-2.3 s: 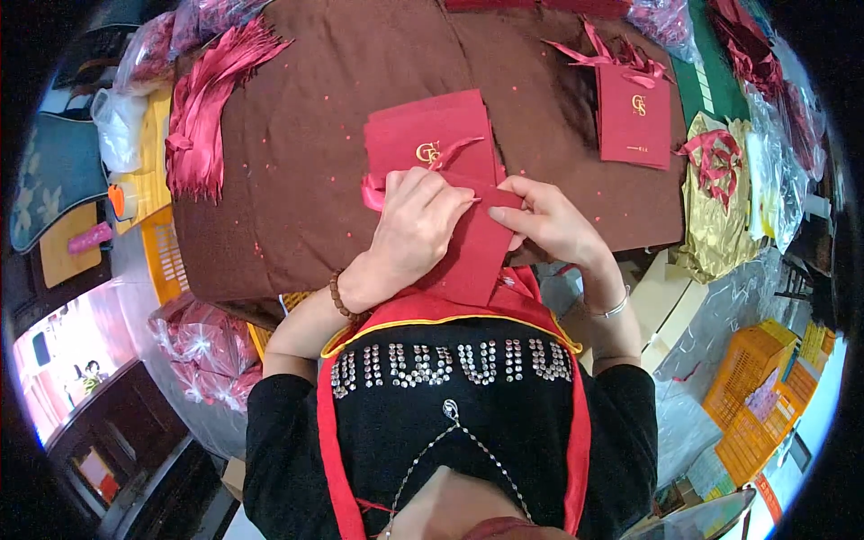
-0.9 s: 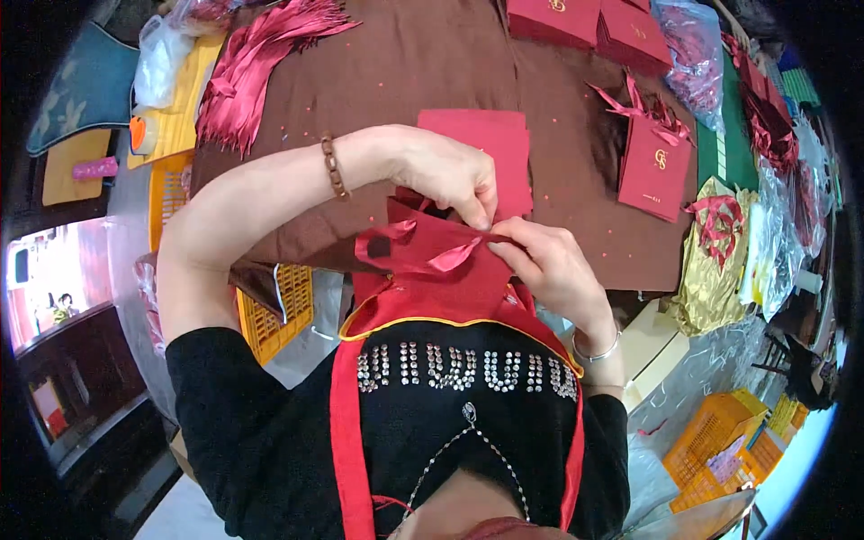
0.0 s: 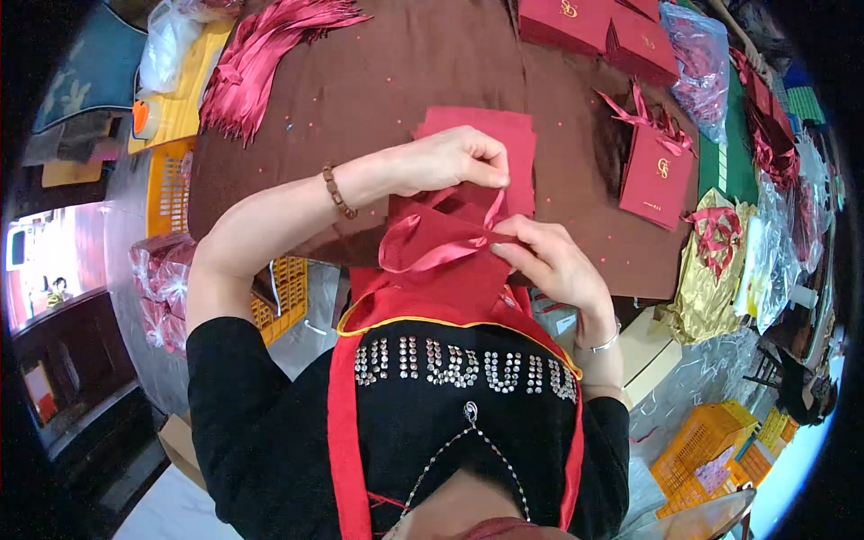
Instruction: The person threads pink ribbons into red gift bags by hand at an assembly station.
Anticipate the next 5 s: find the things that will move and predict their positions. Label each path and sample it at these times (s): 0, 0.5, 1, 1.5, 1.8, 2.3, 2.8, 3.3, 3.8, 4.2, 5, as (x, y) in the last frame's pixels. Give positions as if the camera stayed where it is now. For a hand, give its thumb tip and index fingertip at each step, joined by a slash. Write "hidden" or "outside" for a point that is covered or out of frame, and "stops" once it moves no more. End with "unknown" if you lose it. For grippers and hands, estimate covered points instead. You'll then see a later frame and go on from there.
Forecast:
red gift bag with gold logo: (445, 256) (453, 253) (509, 215) (478, 248) (489, 242) (497, 235) (488, 233) (485, 240) (475, 247) stops
bundle of pink ribbons: (254, 57) (254, 57) (254, 57) (254, 57) (269, 42) (299, 69) (279, 85) (289, 92) stops
pink satin ribbon: (445, 250) (498, 221) (552, 131) (512, 164) (522, 165) (522, 150) (515, 144) (513, 150) (483, 146) stops
pink satin ribbon: hidden hidden hidden hidden hidden hidden hidden (320, 108) (352, 166) (351, 167) (365, 147)
left hand: (499, 186)/(487, 191) (477, 49)/(488, 36) (468, 172)/(474, 155) (458, 188)/(459, 170) (291, 51)/(240, 18) (303, 90)/(287, 69) (342, 73)/(352, 64) (398, 111)/(397, 105) (452, 203)/(452, 197) (450, 204)/(447, 198) (464, 204)/(463, 202)
right hand: (498, 250)/(495, 234) (522, 256)/(534, 236) (594, 188)/(592, 179) (525, 219)/(532, 202) (531, 230)/(532, 215) (537, 223)/(539, 214) (524, 212)/(529, 191) (523, 202)/(524, 193) (504, 203)/(503, 189) (496, 200)/(491, 197) (496, 203)/(482, 198)

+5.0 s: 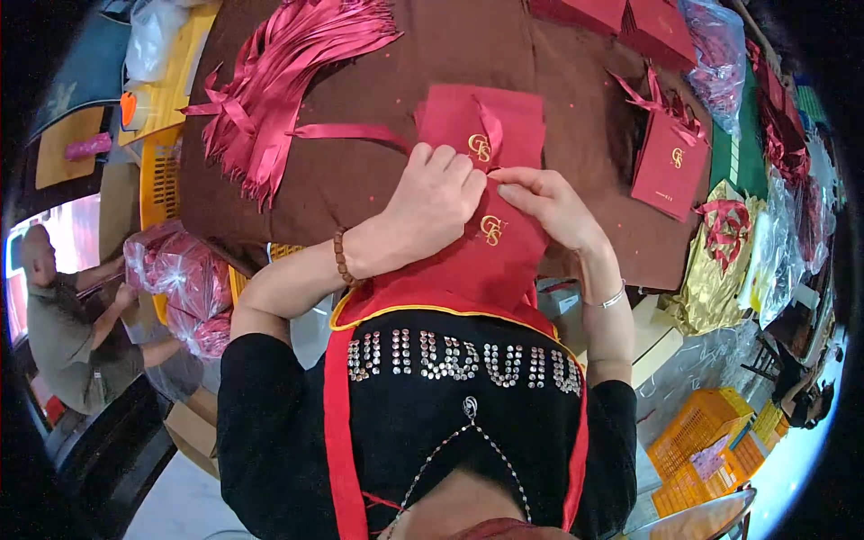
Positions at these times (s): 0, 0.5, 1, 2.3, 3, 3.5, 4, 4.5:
pink satin ribbon: (490, 130) (479, 137) (475, 136) (504, 148) (532, 157) (520, 154) (520, 165) (528, 171)
pink satin ribbon: (359, 132) (368, 120) (381, 116) (442, 168) (429, 190) (449, 202) (453, 205) (417, 184)
left hand: (467, 192)/(466, 190) (458, 194)/(461, 188) (457, 164)/(452, 168) (451, 190)/(446, 194) (467, 119)/(468, 119) (449, 188)/(457, 173) (445, 184)/(454, 173) (363, 146)/(337, 153)
right hand: (502, 191)/(486, 184) (486, 193)/(476, 179) (475, 206)/(469, 184) (469, 222)/(458, 192) (495, 213)/(486, 186) (528, 216)/(534, 193) (544, 240)/(547, 228) (553, 240)/(553, 220)

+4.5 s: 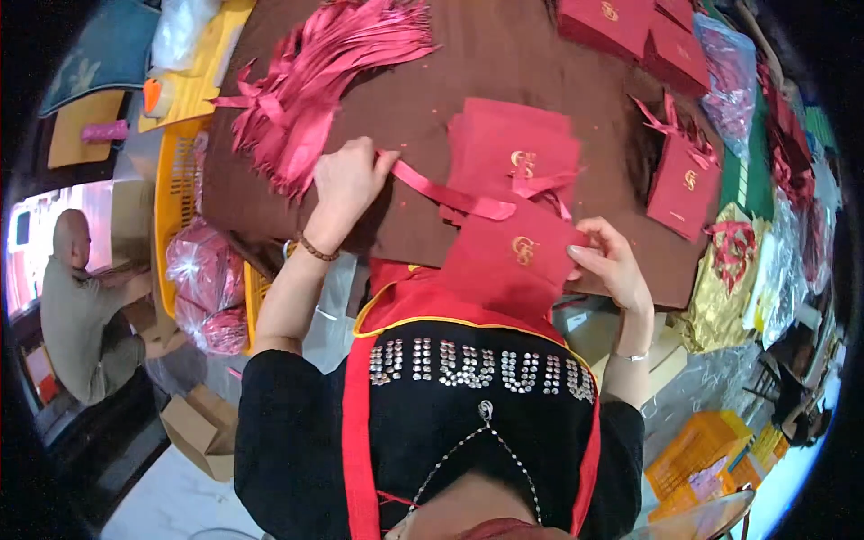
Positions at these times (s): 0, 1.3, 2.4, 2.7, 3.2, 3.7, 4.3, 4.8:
red gift bag with gold logo: (510, 256) (520, 268) (511, 273) (491, 269) (483, 272) (474, 260) (467, 255) (512, 228)
pink satin ribbon: (551, 185) (542, 173) (537, 171) (542, 165) (540, 166) (499, 173) (486, 172) (542, 121)
pink satin ribbon: (443, 193) (471, 180) (474, 190) (481, 238) (474, 244) (481, 255) (476, 248) (554, 186)
left hand: (393, 153)/(365, 158) (526, 228)/(530, 223) (528, 234)/(541, 217) (517, 209)/(510, 201) (518, 230)/(507, 228) (545, 143)/(537, 151) (524, 116)/(517, 121) (482, 65)/(497, 45)
right hand: (573, 251)/(573, 232) (549, 236)/(547, 226) (541, 252)/(541, 233) (533, 246)/(532, 228) (533, 247)/(534, 230) (525, 249)/(529, 235) (501, 264)/(522, 222) (545, 244)/(580, 201)

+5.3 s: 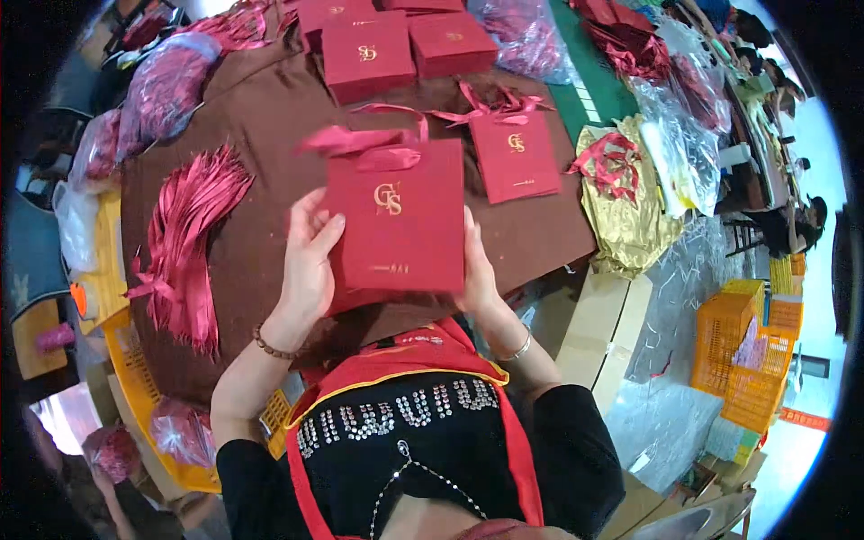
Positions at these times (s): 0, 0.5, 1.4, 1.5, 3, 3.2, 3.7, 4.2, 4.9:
red gift bag with gold logo: (396, 219) (514, 145) stops
red gift bag with gold logo: (329, 248) (329, 248) (330, 279) (330, 280) (339, 316) (343, 319) (341, 328) (346, 327) (343, 333)
pink satin ribbon: (398, 116) (459, 111) hidden hidden hidden hidden hidden hidden hidden
pink satin ribbon: (354, 143) (511, 101) (485, 104) stops
pink satin ribbon: hidden hidden hidden hidden (219, 292) (234, 302) (246, 309) (250, 309) (256, 299)
left hand: (338, 212)/(331, 188) (279, 201)/(280, 188) (248, 185)/(244, 174) (247, 186)/(243, 175) (310, 276)/(310, 269) (329, 283)/(325, 280) (344, 287)/(339, 280) (346, 282)/(343, 281) (356, 286)/(351, 283)
right hand: (454, 226)/(440, 192) (536, 164)/(552, 139) (369, 251)/(365, 212) (369, 252)/(365, 214) (372, 267)/(371, 255) (374, 269)/(369, 259) (377, 272)/(365, 267) (377, 273)/(363, 268) (375, 278)/(364, 269)

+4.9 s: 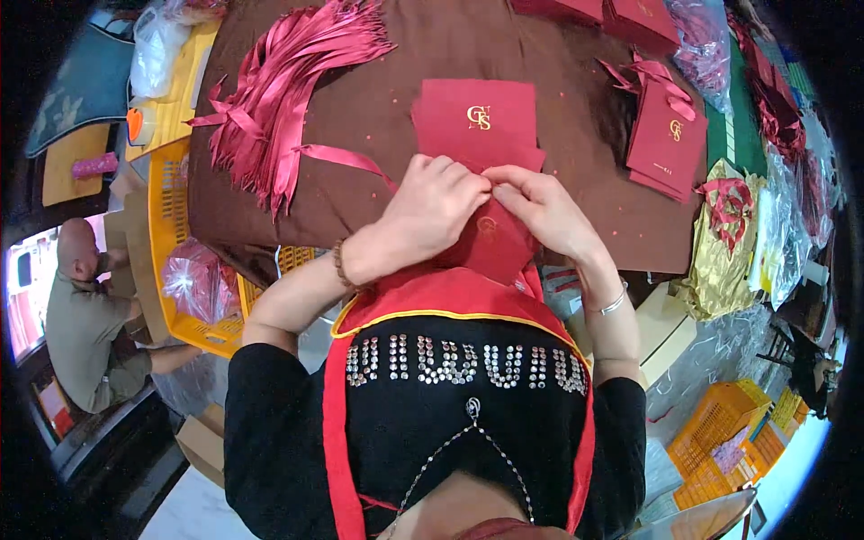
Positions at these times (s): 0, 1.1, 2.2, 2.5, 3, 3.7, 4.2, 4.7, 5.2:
red gift bag with gold logo: (483, 232) (465, 231) (447, 240) (451, 234) (451, 237) (454, 240) (460, 238) (468, 244) (471, 249)
pink satin ribbon: (354, 161) (394, 208) (408, 251) (400, 218) (397, 204) (420, 159) (453, 186) (426, 167) (425, 172)
left hand: (475, 191)/(470, 184) (473, 196)/(475, 198) (448, 134)/(444, 137) (365, 130)/(347, 126) (369, 152)/(378, 129) (467, 175)/(484, 161) (457, 178)/(476, 163) (473, 208)/(473, 200) (481, 215)/(480, 215)
right hand: (497, 192)/(485, 178) (482, 207)/(475, 191) (462, 218)/(456, 204) (482, 205)/(478, 178) (499, 210)/(492, 191) (512, 222)/(512, 207) (512, 205)/(512, 207) (510, 208)/(508, 211) (510, 212)/(505, 213)

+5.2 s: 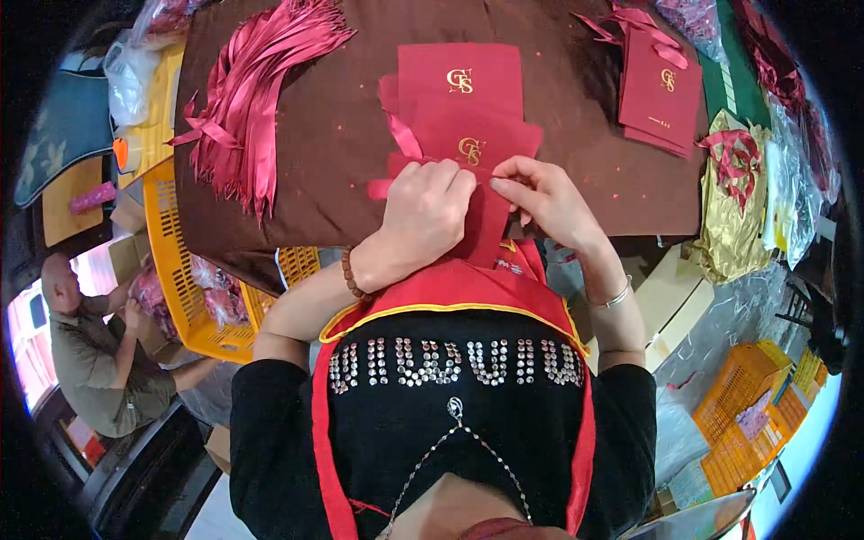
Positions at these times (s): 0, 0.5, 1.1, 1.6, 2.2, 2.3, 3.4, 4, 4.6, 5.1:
red gift bag with gold logo: (459, 227) (457, 234) (459, 228) (454, 224) (445, 230) (445, 231) (443, 238) (416, 251) (423, 234) (421, 227)
pink satin ribbon: (400, 151) (397, 164) (395, 164) (396, 178) (388, 199) (386, 201) (429, 194) (374, 235) (404, 231) (436, 239)
left hand: (465, 189)/(463, 190) (466, 205)/(469, 197) (460, 205)/(466, 191) (470, 208)/(482, 189) (469, 219)/(474, 216) (465, 221)/(469, 219) (425, 194)/(425, 177) (418, 198)/(400, 206) (449, 189)/(447, 194) (420, 135)/(415, 144)
right hand: (496, 184)/(493, 185) (495, 200)/(493, 195) (485, 203)/(491, 182) (495, 191)/(493, 177) (491, 202)/(489, 189) (491, 207)/(488, 192) (451, 206)/(450, 191) (424, 230)/(440, 205) (455, 205)/(466, 192) (466, 208)/(477, 203)

